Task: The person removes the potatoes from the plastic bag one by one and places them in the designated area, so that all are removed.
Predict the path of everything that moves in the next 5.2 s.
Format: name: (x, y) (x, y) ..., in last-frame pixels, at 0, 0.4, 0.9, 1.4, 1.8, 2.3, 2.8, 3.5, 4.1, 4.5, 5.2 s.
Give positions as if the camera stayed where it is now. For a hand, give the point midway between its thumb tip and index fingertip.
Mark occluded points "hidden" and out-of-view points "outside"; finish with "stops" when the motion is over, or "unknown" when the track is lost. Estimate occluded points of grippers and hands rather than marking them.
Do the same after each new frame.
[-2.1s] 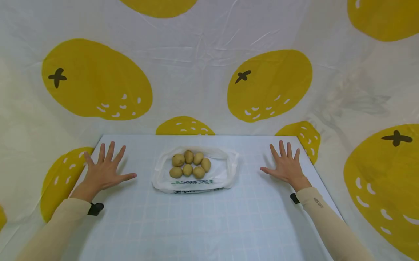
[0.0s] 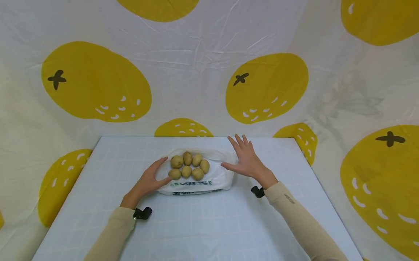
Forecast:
right hand: (225, 151) (212, 153) (197, 153) (190, 157) (191, 157) (192, 158) stops

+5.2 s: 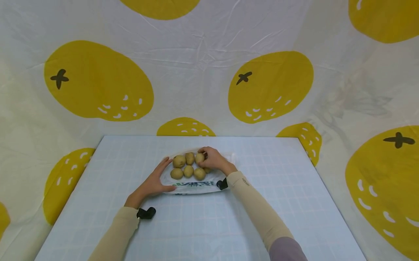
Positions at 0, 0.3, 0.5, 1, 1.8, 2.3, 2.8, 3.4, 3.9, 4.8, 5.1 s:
small yellow potato: (200, 158) (200, 157) (202, 157) (212, 154) (226, 151) (234, 151) (241, 153) (244, 156) (244, 159) stops
right hand: (197, 159) (198, 158) (200, 157) (210, 155) (224, 152) (233, 151) (240, 153) (243, 157) stops

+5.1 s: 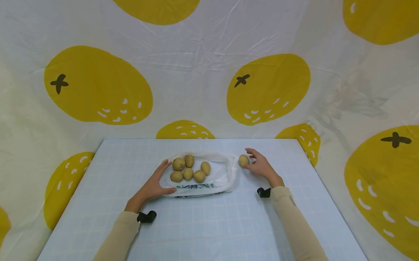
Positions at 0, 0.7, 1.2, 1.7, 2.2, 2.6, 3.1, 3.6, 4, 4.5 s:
right hand: (245, 158) (232, 145) (214, 148) (202, 155) (201, 159) (201, 159) (202, 163) (202, 165) stops

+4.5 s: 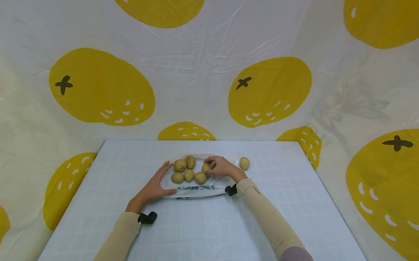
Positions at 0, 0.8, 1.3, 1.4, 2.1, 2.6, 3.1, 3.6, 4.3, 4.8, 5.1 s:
small yellow potato: (207, 169) (208, 162) (214, 155) (217, 154) (236, 151) (248, 153) (254, 157) (255, 161) stops
right hand: (204, 169) (206, 163) (213, 155) (215, 154) (235, 151) (247, 153) (252, 157) (254, 160) stops

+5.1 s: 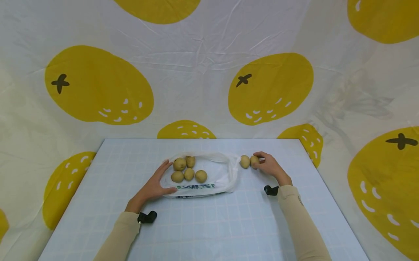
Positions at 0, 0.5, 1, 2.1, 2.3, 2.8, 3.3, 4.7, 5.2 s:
right hand: (254, 160) (254, 160) (255, 155) (230, 147) (228, 147) (222, 147) (214, 151) (196, 165) (195, 172)

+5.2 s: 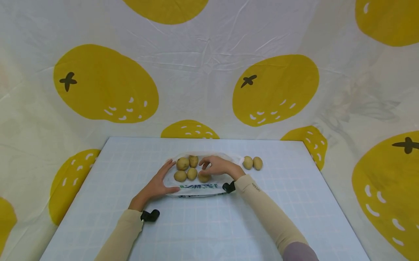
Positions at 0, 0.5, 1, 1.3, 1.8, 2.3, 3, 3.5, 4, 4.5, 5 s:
small yellow potato: (204, 176) (204, 176) (204, 176) (204, 176) (205, 174) (207, 170) (210, 166) (216, 163) (226, 161) (237, 157) (245, 158)
right hand: (198, 171) (199, 175) (200, 176) (200, 175) (201, 173) (203, 170) (208, 165) (214, 162) (224, 159) (236, 156) (245, 156)

